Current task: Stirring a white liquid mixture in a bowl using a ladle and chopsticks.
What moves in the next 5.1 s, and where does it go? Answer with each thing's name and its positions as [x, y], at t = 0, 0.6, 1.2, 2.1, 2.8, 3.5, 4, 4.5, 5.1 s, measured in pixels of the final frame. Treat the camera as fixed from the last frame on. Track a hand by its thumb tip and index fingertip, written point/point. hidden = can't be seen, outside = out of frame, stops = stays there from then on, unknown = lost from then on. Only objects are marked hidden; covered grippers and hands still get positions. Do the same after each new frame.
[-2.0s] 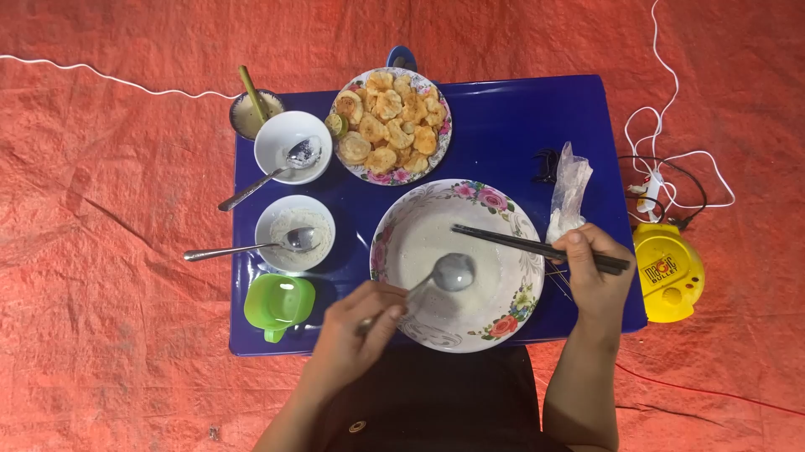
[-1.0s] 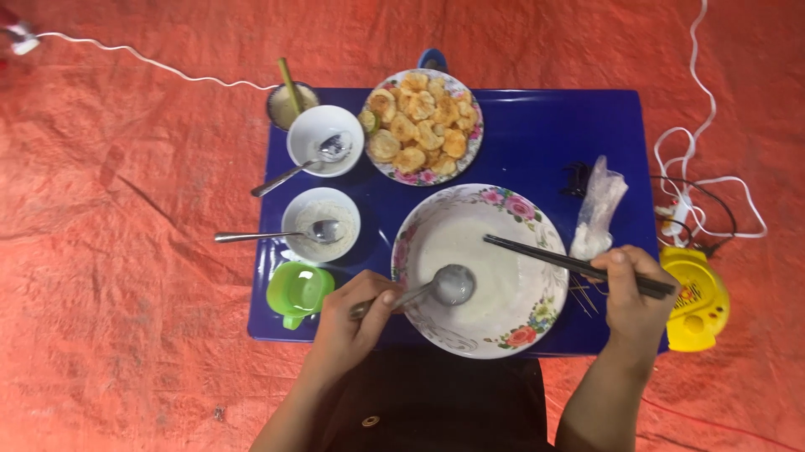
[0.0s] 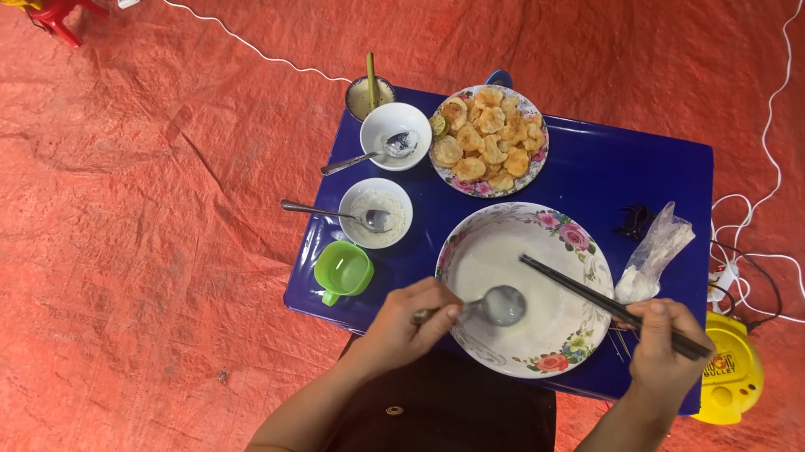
metal ladle: [470, 309] [467, 312] [467, 310] [479, 313] [472, 282] [456, 280] [481, 284] [485, 306] [476, 262]
pair of black chopsticks: [615, 308] [609, 308] [612, 309] [592, 299] [607, 303] [634, 307] [599, 299] [603, 307] [623, 329]
left hand: [458, 311]/[458, 319] [455, 309]/[453, 322] [452, 305]/[449, 318] [462, 314]/[462, 322] [452, 295]/[456, 302] [433, 287]/[439, 299] [459, 309]/[462, 310] [462, 323]/[467, 324] [469, 305]/[472, 294]
right hand: [656, 303]/[636, 307] [648, 302]/[627, 309] [652, 304]/[632, 310] [629, 297]/[611, 303] [641, 302]/[625, 305] [679, 305]/[656, 311] [628, 301]/[615, 302] [645, 306]/[622, 310] [665, 328]/[643, 335]

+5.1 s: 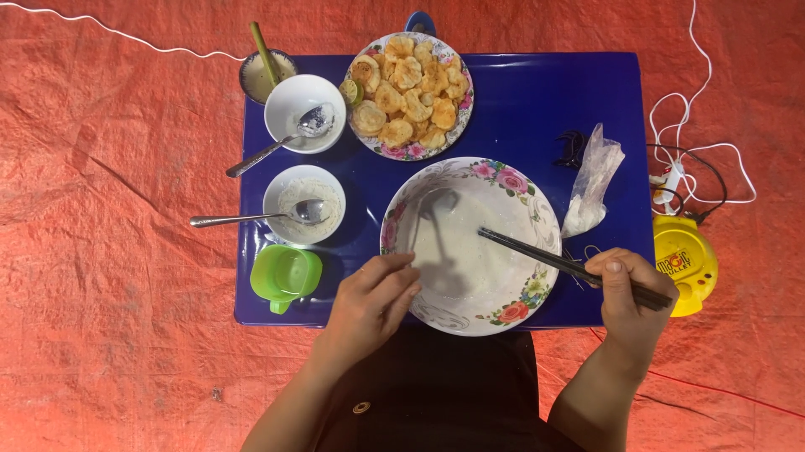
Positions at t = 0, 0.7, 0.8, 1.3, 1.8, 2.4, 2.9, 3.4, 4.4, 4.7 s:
metal ladle: [414, 240] [433, 232] [449, 236] [409, 287] [432, 232] [442, 291] [465, 259] [401, 258] [413, 259] [453, 248]
pair of black chopsticks: [575, 267] [601, 282] [610, 285] [621, 289] [595, 288] [638, 296] [649, 291] [603, 280] [579, 289] [550, 301]
left hand: [415, 287]/[416, 274] [434, 281]/[435, 269] [445, 283]/[447, 271] [385, 300]/[394, 307] [424, 280]/[432, 263] [417, 337]/[426, 328] [440, 307]/[456, 296] [405, 307]/[408, 301] [412, 289]/[408, 283] [447, 285]/[446, 281]
right hand: [613, 258]/[594, 269] [647, 267]/[622, 283] [661, 273]/[633, 285] [686, 281]/[651, 295] [639, 273]/[614, 287] [716, 292]/[677, 305] [742, 297]/[698, 309] [669, 272]/[635, 287] [627, 278]/[602, 292] [593, 281]/[567, 304]

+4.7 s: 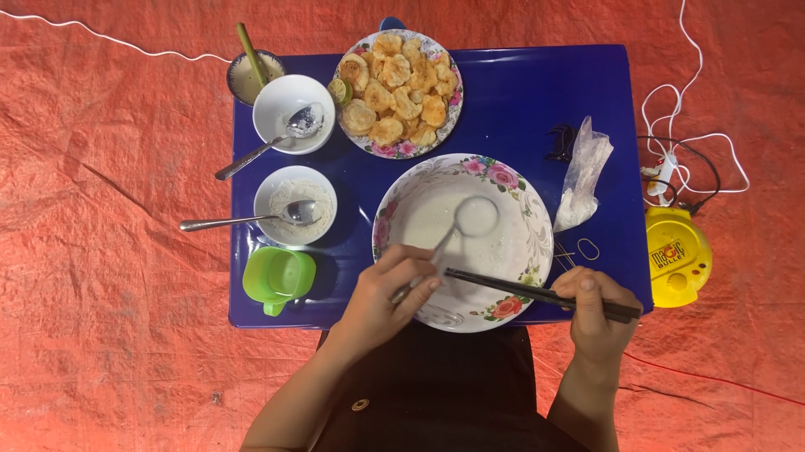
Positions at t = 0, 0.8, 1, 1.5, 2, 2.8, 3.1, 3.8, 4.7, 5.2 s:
metal ladle: [444, 244] [407, 240] [444, 255] [431, 256] [403, 241] [399, 246] [406, 261] [322, 269] [275, 236] [282, 241]
pair of black chopsticks: [542, 294] [552, 291] [533, 293] [542, 283] [561, 278] [592, 277] [593, 276] [550, 262] [545, 269] [543, 268]
left hand: [438, 280]/[437, 276] [399, 256]/[402, 268] [433, 276]/[431, 287] [416, 277]/[419, 281] [389, 271]/[394, 270] [382, 335]/[390, 313] [377, 363]/[392, 338] [262, 314]/[291, 300] [296, 256]/[291, 260] [305, 263]/[300, 263]
right hand: [584, 272]/[559, 296] [594, 267]/[570, 292] [569, 270]/[550, 295] [582, 266]/[559, 280] [606, 262]/[586, 276] [657, 266]/[625, 281] [658, 265]/[627, 280] [625, 248]/[593, 268] [616, 255]/[585, 270] [613, 254]/[582, 270]

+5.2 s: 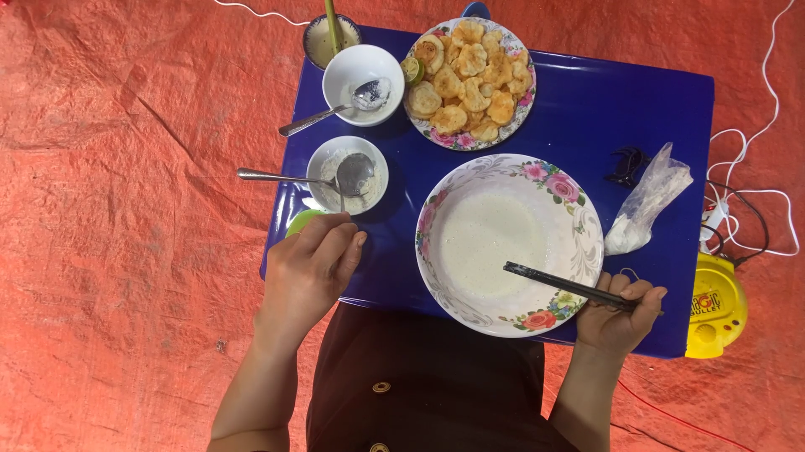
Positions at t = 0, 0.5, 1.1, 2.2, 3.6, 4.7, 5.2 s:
metal ladle: [341, 206] [334, 207] [473, 259] [484, 266] [469, 258] [462, 253] [455, 248]
pair of black chopsticks: [582, 289] [583, 291] [587, 271] [585, 277] [602, 311] [591, 322] [605, 321]
left hand: [359, 232]/[354, 231] [335, 241]/[339, 238] [466, 313]/[463, 302] [483, 308]/[478, 305] [465, 300]/[461, 294] [454, 279]/[451, 278] [446, 274]/[444, 273]
right hand: [662, 290]/[624, 299] [663, 290]/[627, 301] [669, 286]/[632, 295] [668, 286]/[634, 297] [654, 314]/[619, 320] [638, 318]/[606, 328] [654, 319]/[627, 325]

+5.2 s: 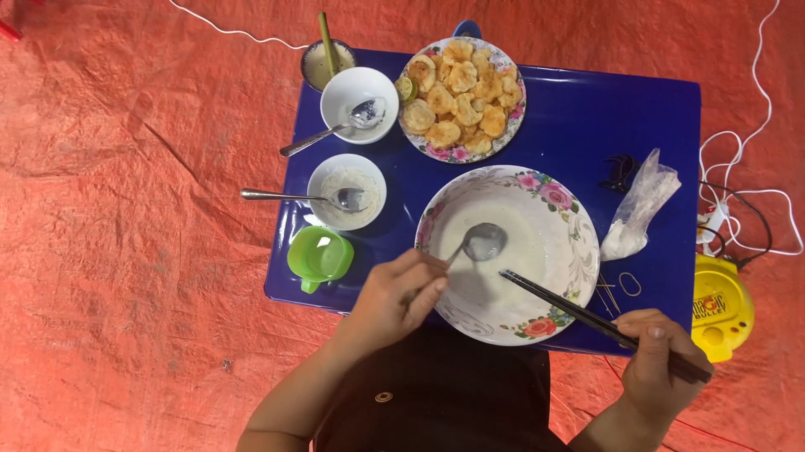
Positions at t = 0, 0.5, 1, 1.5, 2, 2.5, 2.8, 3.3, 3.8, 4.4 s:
metal ladle: [452, 259] [465, 265] [454, 266] [445, 244] [465, 252] [468, 264] [479, 257] [465, 257] [464, 240] [485, 261]
pair of black chopsticks: [605, 326] [580, 325] [595, 331] [611, 324] [592, 320] [590, 323] [585, 320] [599, 324] [608, 322] [597, 322]
left hand: [444, 284]/[442, 284] [452, 296]/[453, 293] [444, 293]/[441, 292] [434, 277]/[438, 272] [456, 295]/[457, 285] [456, 297]/[456, 295] [467, 301]/[466, 295] [452, 290]/[453, 286] [459, 280]/[458, 273] [469, 294]/[469, 293]
right hand: [653, 323]/[627, 330] [618, 319]/[594, 331] [642, 327]/[614, 339] [661, 323]/[633, 332] [637, 318]/[612, 328] [631, 320]/[608, 330] [626, 318]/[601, 327] [645, 319]/[619, 329] [660, 318]/[631, 329] [644, 317]/[616, 330]

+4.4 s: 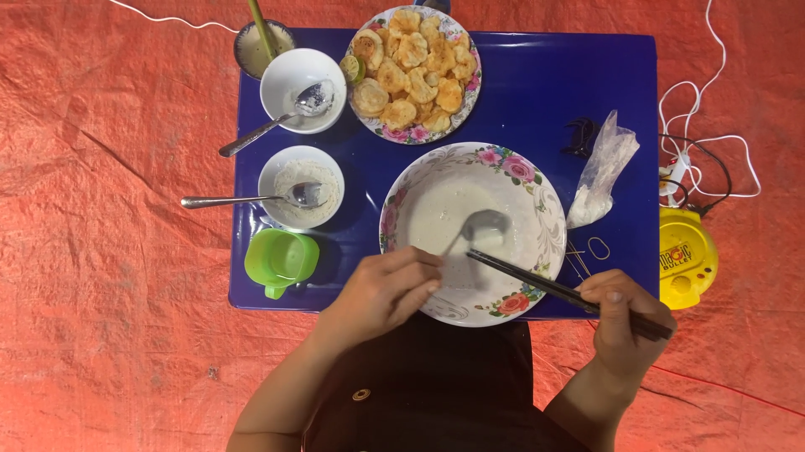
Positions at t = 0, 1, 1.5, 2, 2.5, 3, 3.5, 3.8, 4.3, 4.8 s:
metal ladle: [449, 249] [427, 235] [417, 270] [416, 261] [420, 232] [467, 245] [402, 277] [398, 261] [416, 258] [419, 259]
pair of black chopsticks: [569, 294] [574, 294] [589, 289] [590, 288] [592, 287] [625, 292] [615, 288] [611, 288] [607, 287] [604, 286]
left hand: [436, 285]/[436, 283] [420, 294]/[418, 282] [397, 301]/[403, 297] [369, 333]/[386, 313] [403, 299]/[405, 284] [455, 292]/[456, 282] [369, 305]/[384, 304] [358, 319]/[375, 304] [379, 350]/[383, 330] [401, 327]/[410, 320]
right hand: [612, 284]/[587, 299] [617, 285]/[593, 297] [639, 287]/[614, 298] [637, 285]/[611, 294] [648, 287]/[624, 303] [711, 316]/[675, 324] [694, 302]/[662, 315] [686, 302]/[654, 312] [677, 299]/[648, 310] [674, 298]/[647, 309]

